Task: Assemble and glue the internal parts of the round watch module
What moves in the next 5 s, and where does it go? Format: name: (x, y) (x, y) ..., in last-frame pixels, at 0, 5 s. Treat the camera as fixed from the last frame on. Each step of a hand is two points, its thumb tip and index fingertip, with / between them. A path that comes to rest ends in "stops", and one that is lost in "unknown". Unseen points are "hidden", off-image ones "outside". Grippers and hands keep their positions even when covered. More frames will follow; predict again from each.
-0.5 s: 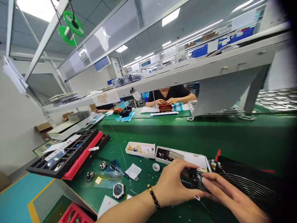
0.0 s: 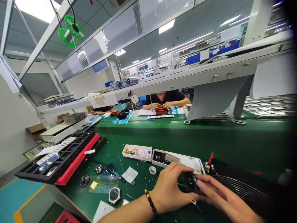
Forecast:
left hand: (204, 199)/(194, 171) (199, 188)/(185, 177)

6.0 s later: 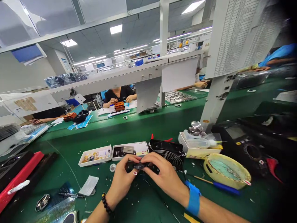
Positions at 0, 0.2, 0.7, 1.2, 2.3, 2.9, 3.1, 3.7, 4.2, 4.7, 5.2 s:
round black watch module: (139, 166) (139, 166) (140, 167) (141, 168) (142, 169) (142, 170) (143, 170) (144, 175) (143, 179) (144, 181) (143, 178)
left hand: (141, 166)/(139, 163) (140, 166)/(138, 164) (143, 169)/(138, 166) (143, 170)/(138, 166) (143, 170)/(144, 168) (143, 171)/(142, 170) (143, 170)/(143, 169) (147, 173)/(147, 172) (148, 175)/(149, 174) (150, 177)/(151, 175) (148, 175)/(148, 173)
right hand: (144, 165)/(141, 163) (144, 166)/(142, 163) (143, 167)/(143, 164) (143, 168)/(142, 166) (148, 167)/(141, 164) (148, 167)/(141, 164) (148, 167)/(141, 165) (149, 172)/(141, 172) (148, 176)/(144, 178) (147, 182)/(142, 182) (144, 178)/(140, 179)

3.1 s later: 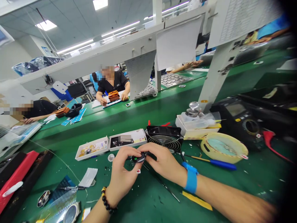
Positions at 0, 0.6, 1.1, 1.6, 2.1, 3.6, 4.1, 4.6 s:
round black watch module: (141, 158) (142, 162) (141, 166) (142, 168) (141, 166) hidden hidden (143, 154)
left hand: (141, 158)/(140, 157) (145, 161)/(145, 160) (146, 163)/(147, 162) (148, 164)/(149, 163) (146, 162)/(146, 161) unknown
right hand: (146, 154)/(138, 153) (147, 159)/(139, 159) (146, 162)/(143, 165) (145, 168)/(140, 169) (143, 165)/(139, 166) unknown

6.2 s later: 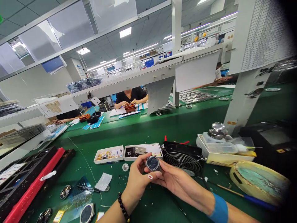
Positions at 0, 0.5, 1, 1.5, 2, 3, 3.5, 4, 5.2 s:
left hand: (162, 175)/(152, 155) (163, 175)/(152, 156) (159, 173)/(153, 156) (153, 165)/(149, 156) (154, 166)/(150, 157) stops

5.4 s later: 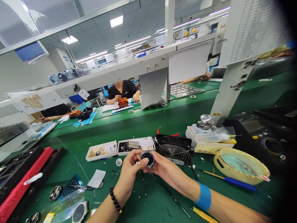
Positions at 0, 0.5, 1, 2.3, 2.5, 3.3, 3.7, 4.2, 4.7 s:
left hand: (148, 159)/(145, 154) (147, 159)/(143, 153) (147, 160)/(144, 154) (174, 149)/(163, 144) unknown

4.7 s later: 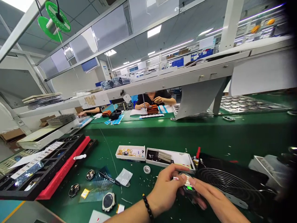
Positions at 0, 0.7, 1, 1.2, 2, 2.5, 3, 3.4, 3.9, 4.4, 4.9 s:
round black watch module: (187, 183) (190, 182) (184, 174) (186, 176) (186, 175) (187, 176) (188, 177) (190, 180) (193, 184) (192, 183) (187, 176)
left hand: (189, 179)/(189, 171) (205, 201)/(190, 172) (204, 193)/(184, 166) (204, 194)/(184, 167) (204, 192)/(183, 167) (203, 192)/(183, 167) (203, 192)/(184, 167) (202, 196)/(189, 171) (199, 196)/(193, 174) (199, 196)/(192, 174) (199, 190)/(182, 166)
right hand: (187, 179)/(187, 192) (188, 176)/(190, 190) (196, 173)/(182, 169) (196, 175)/(180, 167) (197, 175)/(181, 169) (199, 176)/(183, 170) (199, 177)/(182, 168) (202, 171)/(184, 172) (198, 172)/(184, 175) (197, 172)/(183, 175) (198, 179)/(181, 169)

